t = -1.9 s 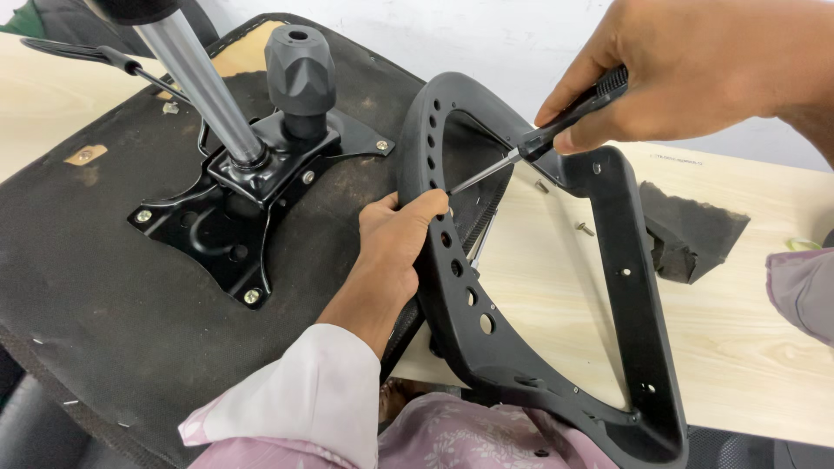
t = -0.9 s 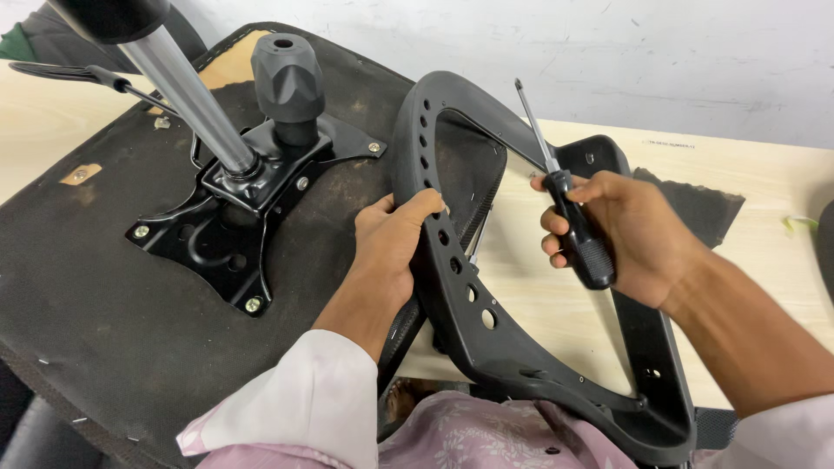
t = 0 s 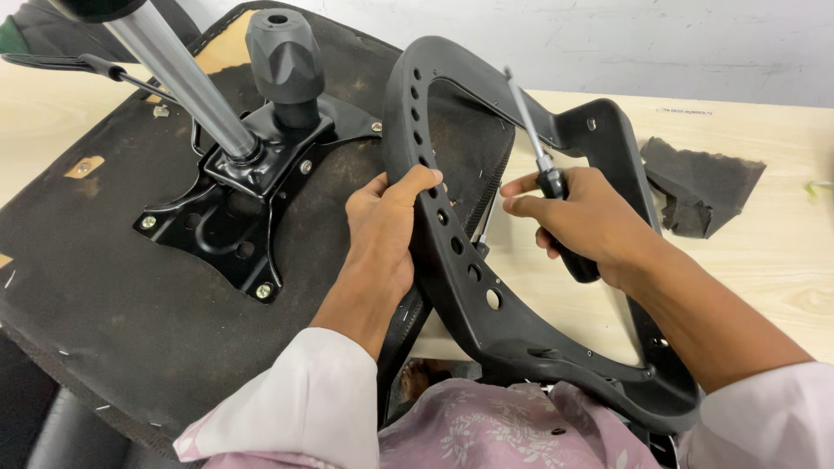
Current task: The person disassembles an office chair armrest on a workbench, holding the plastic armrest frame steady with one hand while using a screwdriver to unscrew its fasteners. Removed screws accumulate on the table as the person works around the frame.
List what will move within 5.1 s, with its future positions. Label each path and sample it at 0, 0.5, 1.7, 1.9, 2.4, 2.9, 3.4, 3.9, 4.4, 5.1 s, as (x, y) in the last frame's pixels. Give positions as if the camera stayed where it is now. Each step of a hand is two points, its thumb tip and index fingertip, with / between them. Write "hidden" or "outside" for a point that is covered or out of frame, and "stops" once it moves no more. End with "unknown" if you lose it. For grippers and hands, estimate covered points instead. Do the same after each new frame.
black-handled screwdriver: (551, 185) (475, 132) (552, 134) (553, 125) (604, 93) (667, 36) (638, 34) (580, 68) (585, 157) (527, 204)
black plastic armrest frame: (448, 245) (436, 248) (446, 245) (470, 251) (467, 252) (501, 230) (508, 244) (478, 258) (482, 274) (485, 282)
small metal screw: hidden hidden hidden hidden hidden outside (592, 11) (536, 70) (532, 169) (468, 224)
left hand: (433, 174)/(430, 177) (422, 175)/(416, 176) (434, 179)/(429, 179) (453, 187)/(442, 185) (460, 205)/(447, 190) (515, 223)/(502, 197) (513, 229)/(511, 207) (450, 189)/(466, 199) (459, 222)/(473, 228) (453, 249)/(457, 223)
right hand: (510, 205)/(508, 207) (454, 161)/(460, 154) (516, 125)/(510, 131) (528, 106)/(519, 109) (590, 48)/(568, 62) outside (604, 19)/(595, 29) (543, 74)/(539, 82) (543, 164)/(540, 182) (487, 222)/(483, 233)

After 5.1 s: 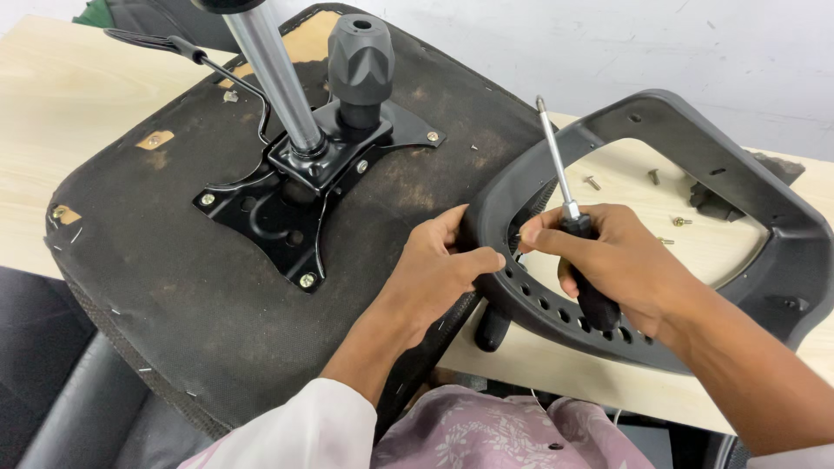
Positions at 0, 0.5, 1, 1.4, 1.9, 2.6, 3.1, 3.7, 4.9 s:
black-handled screwdriver: (575, 223) (551, 235) (549, 231) (545, 231) (548, 231) (551, 229) (548, 231) (549, 232) (597, 212)
small metal screw: (520, 234) (501, 243) (498, 243) (500, 242) (501, 244) (500, 242) hidden hidden hidden
left hand: (497, 258)/(500, 234) (489, 251)/(494, 233) (487, 250)/(495, 234) (488, 250)/(495, 236) (490, 249)/(494, 237) (490, 248)/(496, 236) (501, 239)/(496, 242) stops
right hand: (533, 236)/(526, 246) (506, 244)/(508, 260) (507, 245)/(503, 253) (507, 240)/(506, 257) (505, 247)/(507, 256) (509, 243)/(510, 257) (511, 251)/(510, 257) (514, 252)/(513, 257) (607, 229)/(588, 208)

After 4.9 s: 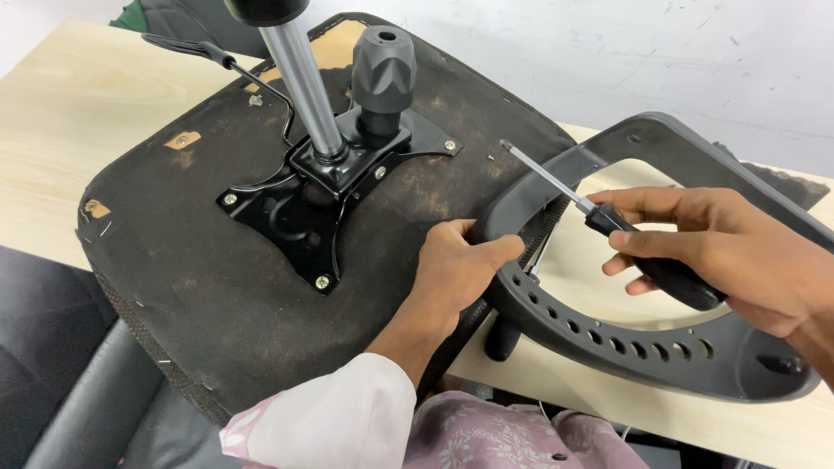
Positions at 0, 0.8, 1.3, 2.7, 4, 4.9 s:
black-handled screwdriver: (610, 223) (657, 249) (668, 250) (659, 252) stops
left hand: (515, 246)/(506, 247) (517, 245)/(509, 245) (514, 245)/(507, 246) (512, 245)/(507, 245) (510, 247)/(498, 236) (509, 249)/(493, 231)
right hand: (620, 240)/(601, 218) (694, 282)/(684, 244) (706, 280)/(694, 245) (686, 281)/(675, 245) stops

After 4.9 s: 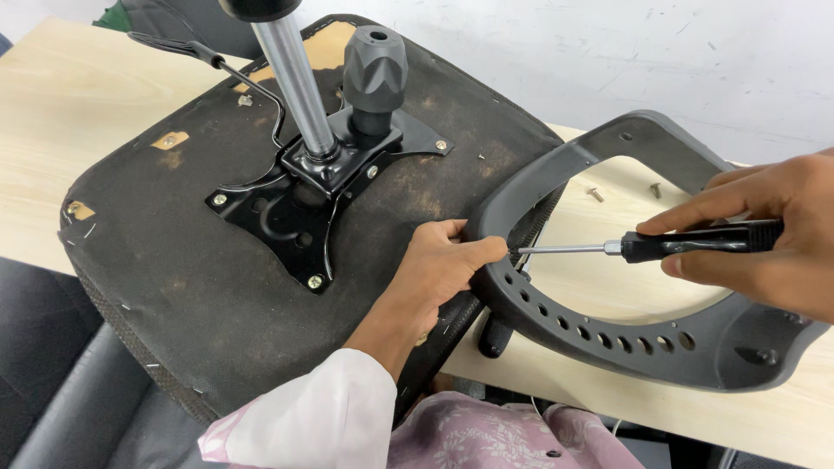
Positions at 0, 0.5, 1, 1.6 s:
black-handled screwdriver: (644, 246) (633, 238) (625, 228) (622, 215)
right hand: (672, 274)/(656, 243) (661, 264)/(645, 236) (665, 250)/(650, 223) (666, 232)/(652, 201)

